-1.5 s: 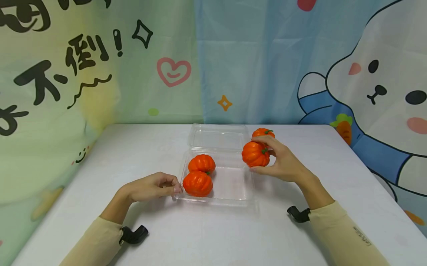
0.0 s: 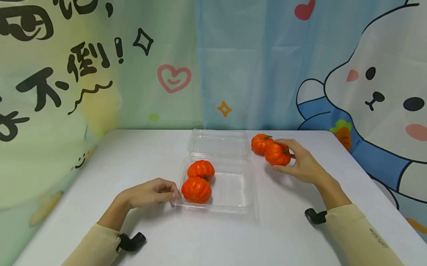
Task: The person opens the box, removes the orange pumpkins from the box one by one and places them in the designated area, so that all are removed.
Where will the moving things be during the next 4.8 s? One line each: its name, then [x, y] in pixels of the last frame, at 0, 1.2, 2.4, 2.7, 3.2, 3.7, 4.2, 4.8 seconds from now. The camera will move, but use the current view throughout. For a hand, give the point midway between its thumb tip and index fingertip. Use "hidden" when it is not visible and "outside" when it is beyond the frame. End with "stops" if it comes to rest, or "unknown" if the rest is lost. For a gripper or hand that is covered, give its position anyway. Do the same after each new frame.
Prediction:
right hand: [278, 154] [283, 153] [281, 153] [281, 152] [279, 151] [272, 148] [261, 148] [250, 151]

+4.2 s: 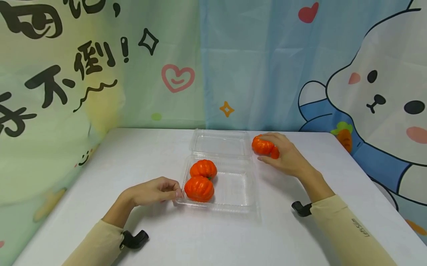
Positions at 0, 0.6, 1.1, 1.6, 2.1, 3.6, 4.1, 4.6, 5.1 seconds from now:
right hand: [263, 149] [252, 151] [245, 154] [237, 156] [232, 156] [217, 163] [215, 168] stops

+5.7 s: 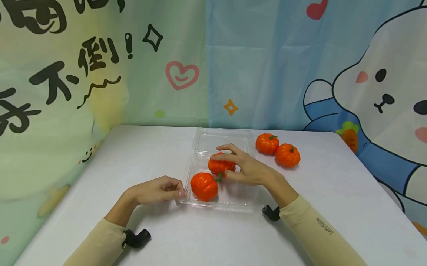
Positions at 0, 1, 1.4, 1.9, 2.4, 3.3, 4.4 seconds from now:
small orange pumpkin: [222, 164] [226, 166] [231, 164] [239, 162] [246, 160] [267, 158] [290, 163]
right hand: [225, 164] [231, 169] [236, 166] [244, 163] [252, 161] [273, 160] [295, 165]

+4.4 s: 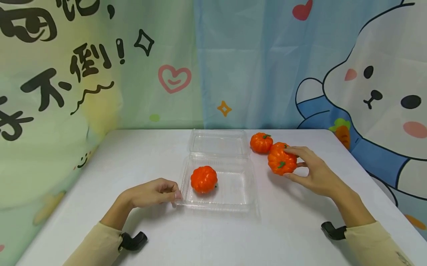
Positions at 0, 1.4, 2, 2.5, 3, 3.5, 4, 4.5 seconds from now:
small orange pumpkin: [282, 161] [307, 161] [308, 164] [306, 166] stops
right hand: [287, 163] [312, 162] [313, 164] [311, 164] [311, 163] [306, 160] [296, 156] [290, 157]

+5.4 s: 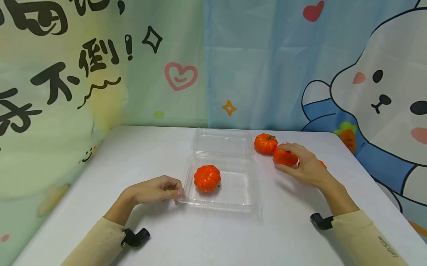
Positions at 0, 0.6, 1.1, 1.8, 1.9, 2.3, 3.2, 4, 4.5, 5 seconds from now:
right hand: [280, 158] [272, 158] [267, 158] [257, 158] [255, 158] [249, 160] [237, 162] [227, 166] [222, 170] [216, 174]

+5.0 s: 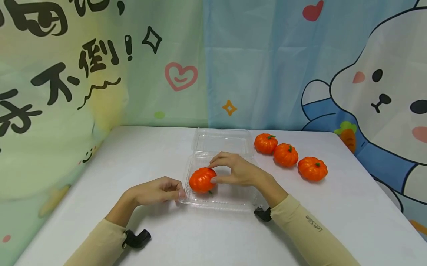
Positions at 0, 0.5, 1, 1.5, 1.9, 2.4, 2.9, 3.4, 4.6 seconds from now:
small orange pumpkin: [203, 180] [200, 182] [202, 184] [213, 177] [221, 170] [233, 167] [241, 165] [255, 162] [284, 163]
right hand: [216, 174] [209, 178] [206, 180] [214, 177] [219, 170] [233, 168] [241, 166] [255, 162] [282, 161]

